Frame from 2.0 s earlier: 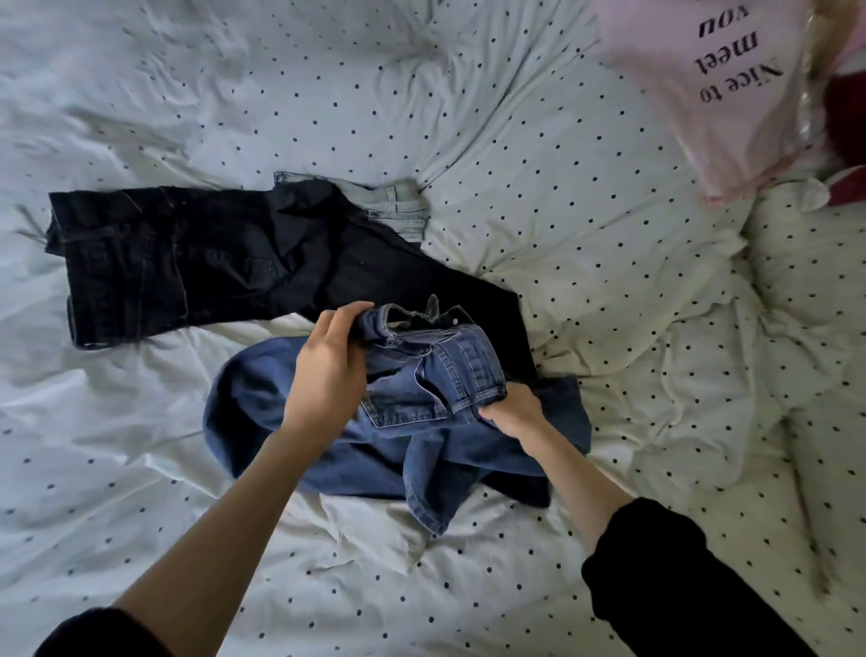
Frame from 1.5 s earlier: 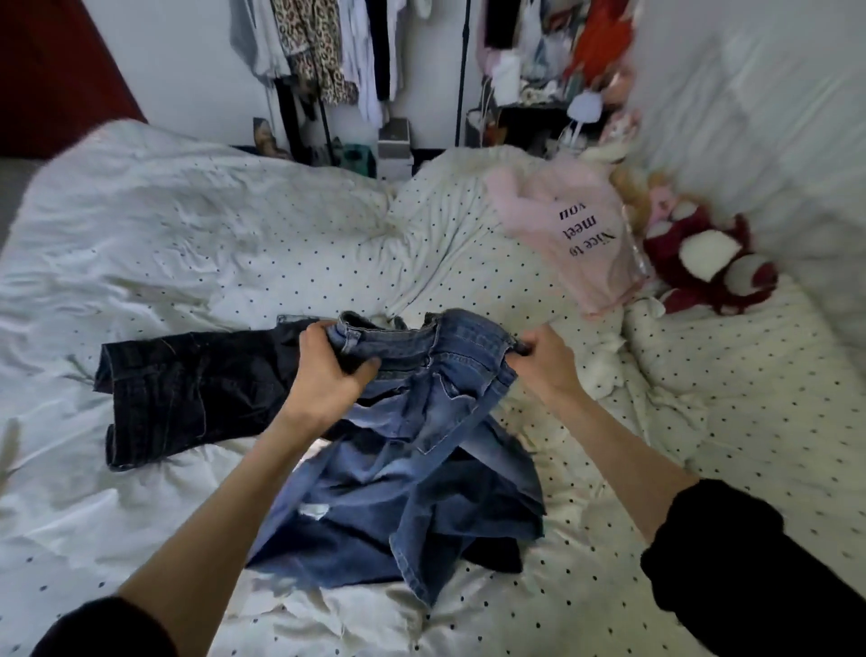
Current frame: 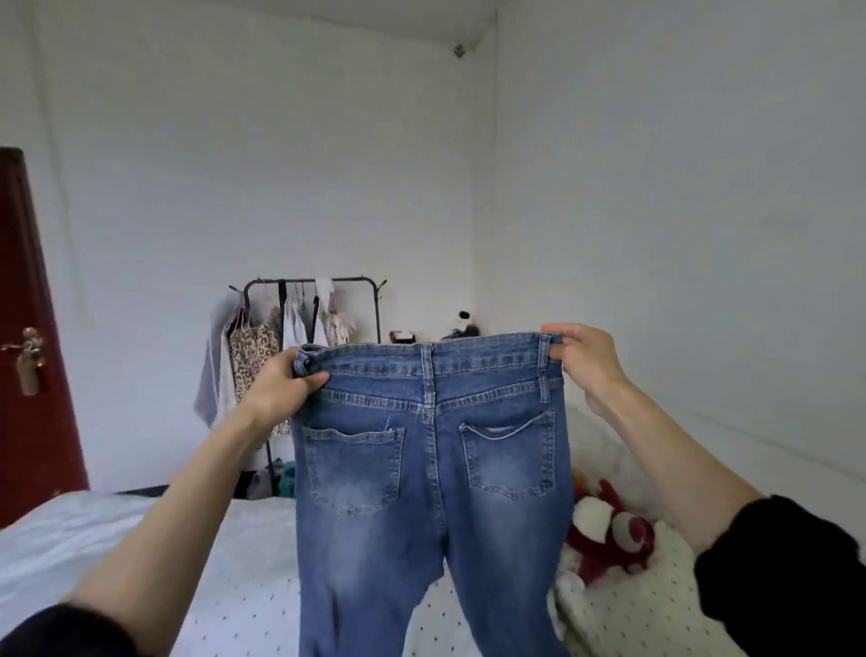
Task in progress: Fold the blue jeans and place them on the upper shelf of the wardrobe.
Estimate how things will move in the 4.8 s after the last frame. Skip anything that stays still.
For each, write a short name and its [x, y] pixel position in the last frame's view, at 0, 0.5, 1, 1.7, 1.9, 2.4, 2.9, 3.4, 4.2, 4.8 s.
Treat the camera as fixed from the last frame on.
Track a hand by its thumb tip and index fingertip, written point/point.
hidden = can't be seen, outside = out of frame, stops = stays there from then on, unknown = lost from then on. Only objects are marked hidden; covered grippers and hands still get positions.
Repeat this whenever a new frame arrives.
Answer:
blue jeans: [430, 508] outside [375, 615] [401, 634] [410, 634] [482, 587] [486, 443] [471, 290] [451, 544] [636, 599]
left hand: [326, 370]/[325, 361] [324, 625]/[308, 631] [322, 481]/[319, 492] [417, 502]/[423, 481] [423, 506]/[427, 474] [425, 496]/[377, 432] [421, 323]/[422, 314] [431, 92]/[419, 89] [403, 355]/[409, 349] [630, 440]/[630, 429]
right hand: [549, 347]/[537, 323] [534, 564]/[516, 555] [456, 471]/[452, 465] [426, 496]/[412, 469] [432, 507]/[421, 475] [493, 426]/[483, 414] [516, 273]/[503, 264] [551, 78]/[540, 73] [511, 340]/[504, 339] [751, 477]/[742, 471]

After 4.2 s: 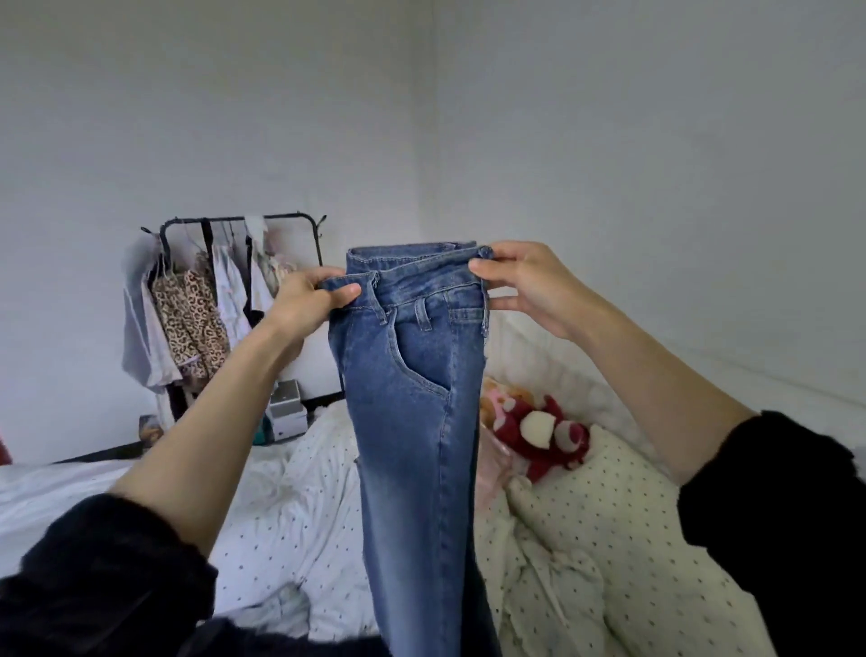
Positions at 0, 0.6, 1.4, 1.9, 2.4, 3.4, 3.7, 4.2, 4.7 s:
blue jeans: [419, 467] [582, 494] [630, 599] [647, 603] [638, 612] [573, 637] [560, 644] [550, 614] [533, 624]
left hand: [356, 291]/[362, 284] [577, 361]/[576, 351] [697, 633]/[682, 601] [628, 568]/[618, 570] [615, 579]/[601, 572] outside outside [428, 649]/[424, 647] outside/[366, 639]
right hand: [467, 267]/[460, 266] [677, 382]/[671, 378] [777, 534]/[785, 513] [671, 554]/[662, 532] [675, 559]/[670, 532] outside/[468, 631] outside/[465, 647] outside/[458, 624] [450, 627]/[445, 610]

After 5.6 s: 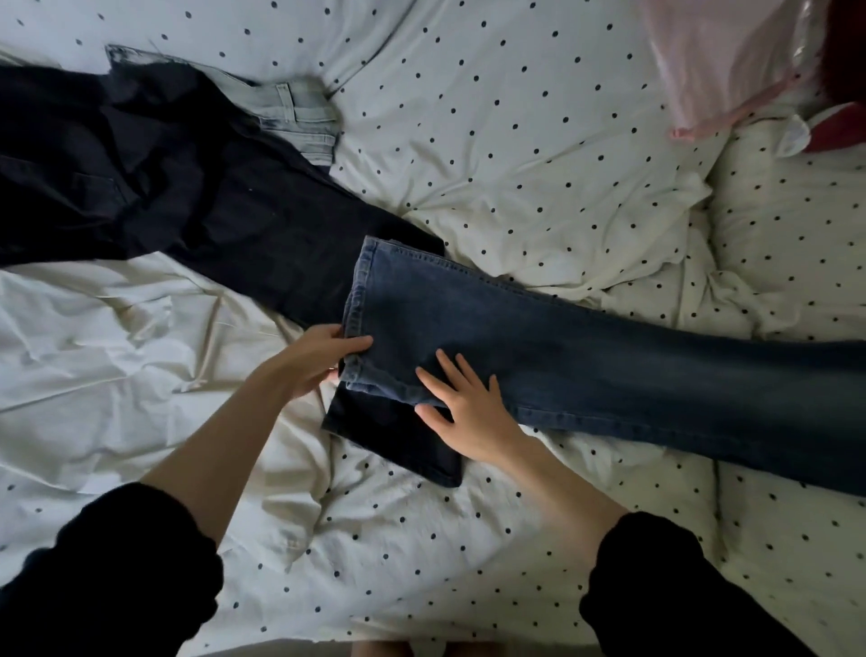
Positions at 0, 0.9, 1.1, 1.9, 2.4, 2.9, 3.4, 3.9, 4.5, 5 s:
blue jeans: [595, 373] [793, 412] [753, 404] outside outside outside outside outside outside outside
left hand: [370, 342]/[374, 345] [613, 395]/[611, 375] [520, 358]/[492, 338] [838, 417]/[810, 385] [697, 386]/[670, 393] outside outside/[855, 378] outside outside outside
right hand: [417, 402]/[416, 365] [671, 384]/[657, 366] [619, 407]/[616, 369] outside/[840, 372] [756, 423]/[765, 387] outside outside outside outside outside

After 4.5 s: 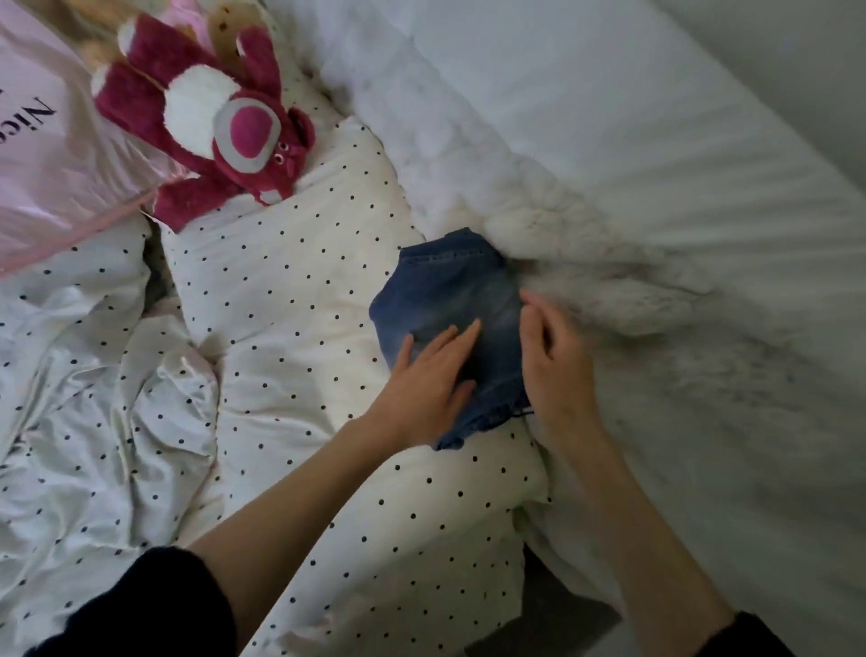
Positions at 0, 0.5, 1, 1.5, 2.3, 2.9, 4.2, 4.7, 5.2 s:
blue jeans: [460, 325] [461, 342] [454, 350] [400, 404] [406, 415] [414, 400] hidden hidden hidden
left hand: [471, 374]/[475, 314] [379, 372]/[428, 331] [404, 325]/[429, 319] [379, 482]/[375, 418] [389, 385]/[384, 345] [355, 438]/[384, 398] unknown
right hand: [531, 307]/[517, 286] [466, 353]/[476, 320] [457, 357]/[466, 321] [398, 391]/[409, 345] [416, 401]/[419, 366] [429, 493]/[432, 422] unknown

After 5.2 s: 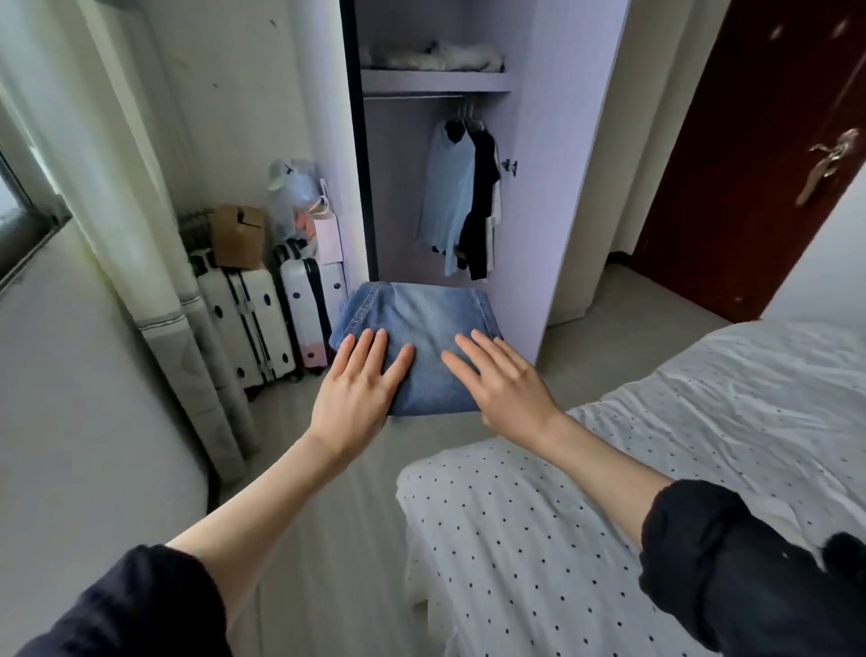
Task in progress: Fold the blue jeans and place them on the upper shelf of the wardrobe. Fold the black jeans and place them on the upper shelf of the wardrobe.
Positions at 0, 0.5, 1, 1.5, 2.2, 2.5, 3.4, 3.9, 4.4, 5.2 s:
blue jeans: [422, 345] [403, 221] [435, 166] [471, 148] [441, 57] [399, 23] [369, 47] [361, 44] [393, 41] hidden
left hand: [374, 383]/[394, 346] [369, 252]/[387, 227] [414, 173]/[429, 152] [452, 156]/[465, 134] [427, 71]/[437, 49] [382, 45]/[388, 24] [363, 65]/[358, 41] [353, 60]/[346, 45] [380, 89]/[371, 75] [438, 279]/[424, 280]
right hand: [497, 391]/[461, 358] [451, 270]/[431, 238] [466, 198]/[453, 171] [494, 176]/[485, 151] [470, 81]/[456, 59] [426, 45]/[412, 23] [379, 66]/[367, 47] [365, 57]/[360, 44] [390, 78]/[381, 72] [420, 262]/[415, 272]

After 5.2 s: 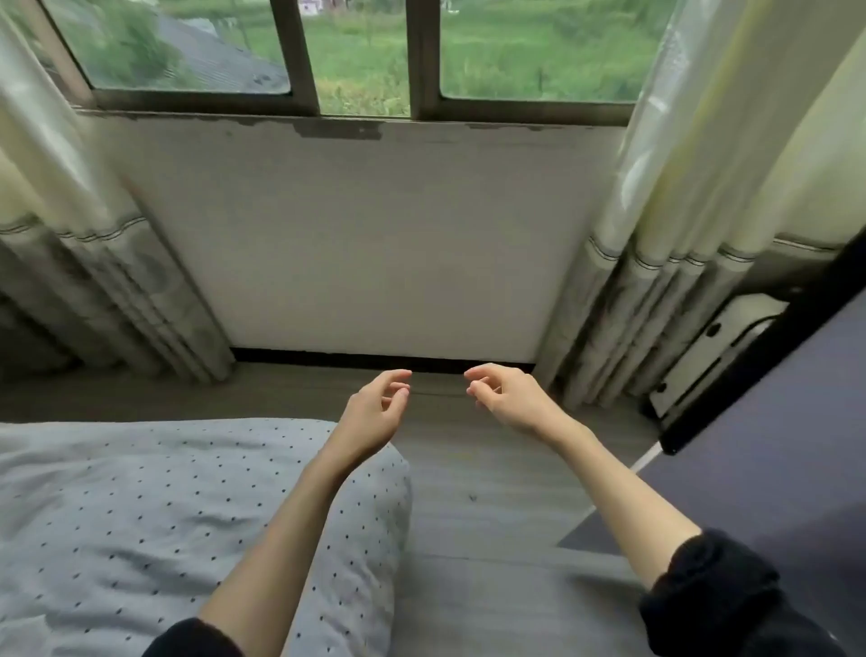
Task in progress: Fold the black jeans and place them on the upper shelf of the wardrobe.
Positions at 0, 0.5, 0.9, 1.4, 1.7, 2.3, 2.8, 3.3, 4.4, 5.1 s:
left hand: [402, 389]/[412, 372] [279, 286]/[285, 276] [198, 233]/[198, 228] outside outside outside outside outside outside unknown
right hand: [470, 382]/[457, 377] [333, 266]/[323, 269] [240, 202]/[230, 208] [23, 218]/[13, 230] outside outside outside outside outside unknown

